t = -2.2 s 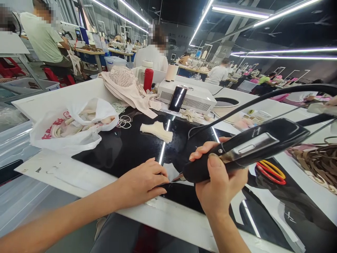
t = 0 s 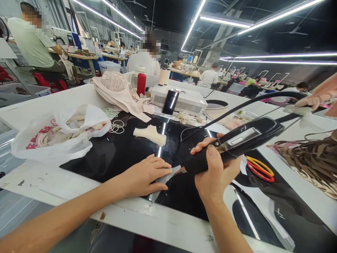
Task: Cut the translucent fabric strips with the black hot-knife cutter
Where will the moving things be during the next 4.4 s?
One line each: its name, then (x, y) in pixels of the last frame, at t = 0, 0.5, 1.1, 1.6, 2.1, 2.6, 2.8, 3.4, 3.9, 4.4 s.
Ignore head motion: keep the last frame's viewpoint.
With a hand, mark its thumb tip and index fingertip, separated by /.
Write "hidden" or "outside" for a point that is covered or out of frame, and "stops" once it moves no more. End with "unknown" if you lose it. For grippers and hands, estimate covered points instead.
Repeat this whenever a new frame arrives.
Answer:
black hot-knife cutter: (233, 146) (238, 143) (238, 130) (250, 137) stops
translucent fabric strip: (167, 176) (168, 177) (163, 176) (154, 167) (153, 132) (150, 132) hidden hidden hidden hidden
translucent fabric strip: (263, 204) (263, 204) (263, 204) (263, 204) (263, 204) (263, 204) (263, 204) (263, 204) (263, 204) (247, 199)
left hand: (167, 190)/(176, 173) (167, 190)/(174, 174) (160, 169)/(162, 168) (156, 158)/(154, 159) (150, 130)/(150, 127) (148, 130)/(148, 130) (150, 131)/(149, 132) (206, 205)/(198, 207) (209, 204)/(210, 203) (210, 207)/(212, 202)
right hand: (207, 143)/(220, 137) (213, 140)/(227, 136) (220, 145)/(242, 137) (163, 157)/(162, 159) (159, 133)/(158, 137) (152, 140)/(150, 138) (146, 171)/(145, 171) (227, 206)/(220, 202) (231, 206)/(220, 204) (234, 204)/(224, 207)

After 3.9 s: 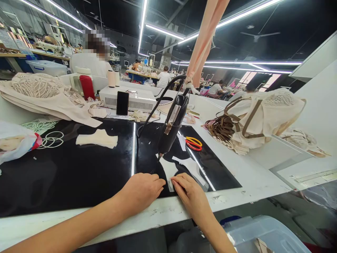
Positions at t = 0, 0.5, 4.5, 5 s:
right hand: (175, 181)/(169, 183) (175, 179)/(170, 184) (174, 217)/(181, 214) (174, 215)/(181, 212)

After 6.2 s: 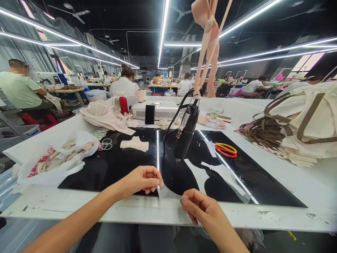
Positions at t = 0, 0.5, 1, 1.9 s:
translucent fabric strip: (168, 196) (168, 194) (164, 190) (155, 187)
left hand: (164, 183)/(160, 183) (162, 182)/(158, 184) (157, 178)/(152, 180) (158, 174)/(153, 180)
right hand: (180, 196)/(182, 206) (180, 194)/(183, 204) (172, 195)/(179, 206) (164, 186)/(164, 191)

